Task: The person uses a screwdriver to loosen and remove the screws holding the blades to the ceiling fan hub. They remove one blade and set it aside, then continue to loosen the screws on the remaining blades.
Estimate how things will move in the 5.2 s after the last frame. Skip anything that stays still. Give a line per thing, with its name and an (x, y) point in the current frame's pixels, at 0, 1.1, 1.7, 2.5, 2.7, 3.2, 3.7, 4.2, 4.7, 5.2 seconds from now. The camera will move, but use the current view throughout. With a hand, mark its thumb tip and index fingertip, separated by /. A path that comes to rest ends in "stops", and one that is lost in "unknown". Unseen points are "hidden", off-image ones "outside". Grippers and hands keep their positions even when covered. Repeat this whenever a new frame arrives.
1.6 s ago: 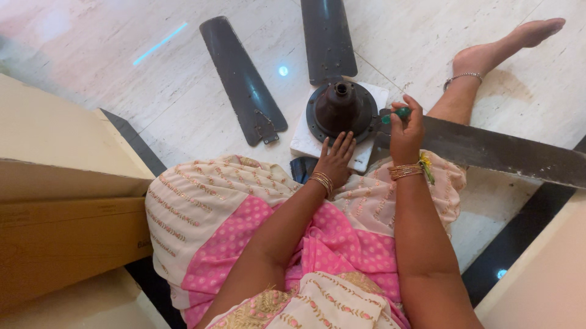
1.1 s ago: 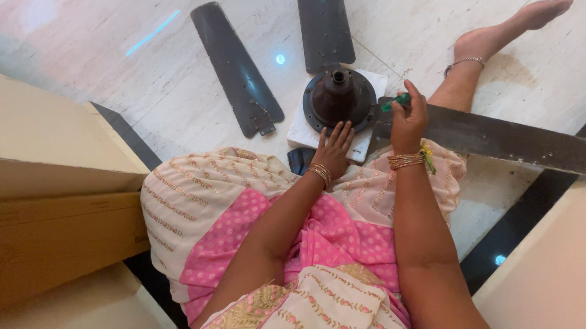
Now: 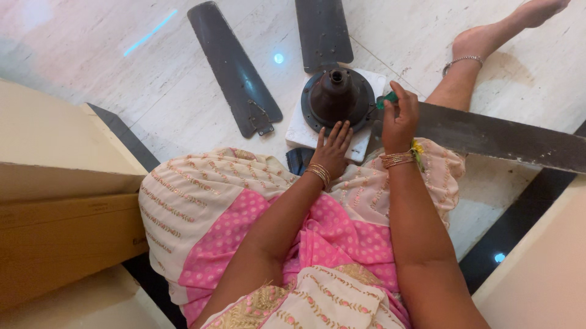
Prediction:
left hand: (350, 162)/(350, 129) (351, 162)/(350, 128) (351, 162)/(350, 129) (350, 163)/(349, 129) (350, 162)/(350, 129) (366, 128)/(361, 114) (360, 124)/(365, 114) stops
right hand: (386, 102)/(392, 84) (384, 104)/(381, 89) (384, 100)/(390, 91) (386, 105)/(397, 87) (385, 107)/(392, 92) (389, 103)/(407, 86) (385, 102)/(400, 89) (381, 102)/(397, 90) stops

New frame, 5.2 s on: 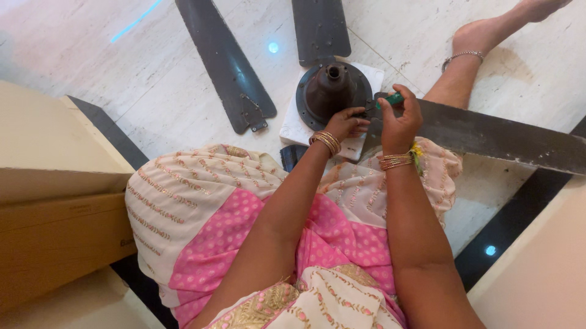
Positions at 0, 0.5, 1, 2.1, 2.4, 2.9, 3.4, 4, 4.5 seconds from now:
right hand: (380, 99)/(395, 86) (379, 99)/(393, 86) (385, 102)/(389, 81) (373, 95)/(386, 83) (377, 97)/(393, 79) (380, 98)/(393, 80) (385, 99)/(393, 80) (385, 97)/(399, 79) (394, 101)/(392, 82)

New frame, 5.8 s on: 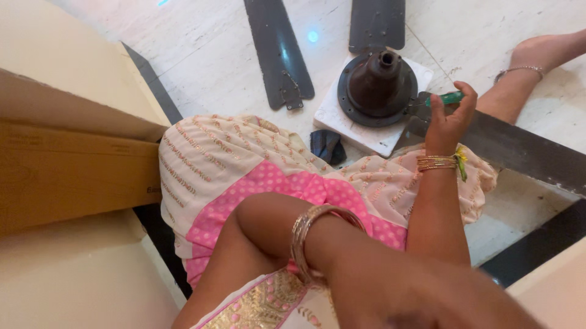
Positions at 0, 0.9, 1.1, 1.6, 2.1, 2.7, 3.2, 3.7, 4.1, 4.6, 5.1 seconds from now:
green-handled screwdriver: (436, 101) (441, 100) (440, 100) (436, 101) (437, 101) (443, 101) (447, 101) (455, 102) (454, 105) (449, 105) (435, 113)
left hand: outside (403, 119)/(408, 109) (401, 117)/(408, 109) (401, 113)/(407, 108) (400, 114)/(405, 107) (400, 113)/(406, 106) (408, 113)/(413, 104) (409, 112)/(411, 109) (410, 105)/(406, 105) (346, 127)/(340, 127) (354, 173)/(354, 166)
right hand: (436, 96)/(456, 84) (443, 98)/(461, 83) (440, 96)/(458, 86) (434, 95)/(453, 87) (434, 97)/(449, 82) (440, 101)/(451, 84) (455, 104)/(464, 94) (457, 106)/(477, 96) (461, 109)/(481, 98) (457, 108)/(481, 93) (443, 114)/(467, 102)

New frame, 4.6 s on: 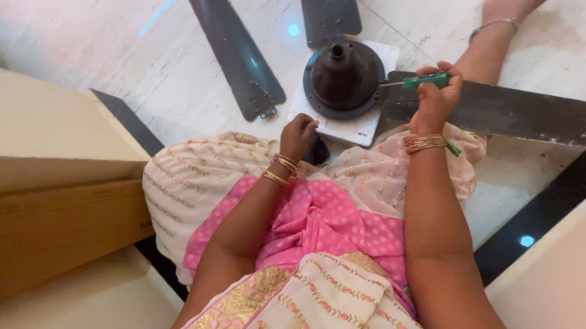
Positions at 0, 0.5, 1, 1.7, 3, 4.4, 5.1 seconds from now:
green-handled screwdriver: (414, 81) (405, 91) (402, 92) (413, 76) (392, 69) (389, 73) (395, 72)
left hand: (316, 123)/(311, 123) (335, 166)/(336, 159) (331, 171)/(328, 168) (323, 160)/(324, 150) (326, 138)/(327, 107) (320, 137)/(326, 107) (319, 137)/(325, 108)
right hand: (422, 83)/(443, 64) (412, 91)/(434, 74) (411, 90)/(432, 73) (421, 70)/(442, 63) (387, 65)/(398, 51) (388, 66)/(405, 58) (399, 64)/(407, 55)

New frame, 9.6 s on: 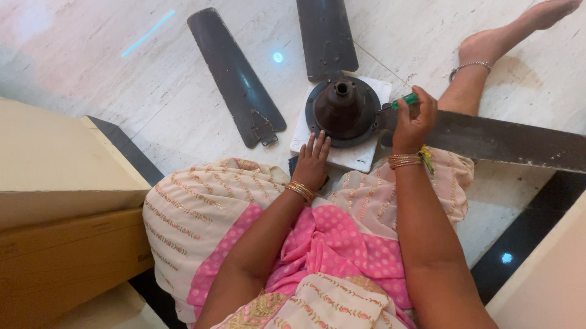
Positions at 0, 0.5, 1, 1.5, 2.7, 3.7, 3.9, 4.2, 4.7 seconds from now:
right hand: (400, 100)/(414, 87) (400, 100)/(408, 84) (394, 101)/(397, 91) (403, 109)/(406, 100) (399, 100)/(415, 91) (397, 98)/(407, 92) (399, 96)/(413, 90) (391, 99)/(409, 86) (407, 101)/(422, 84)

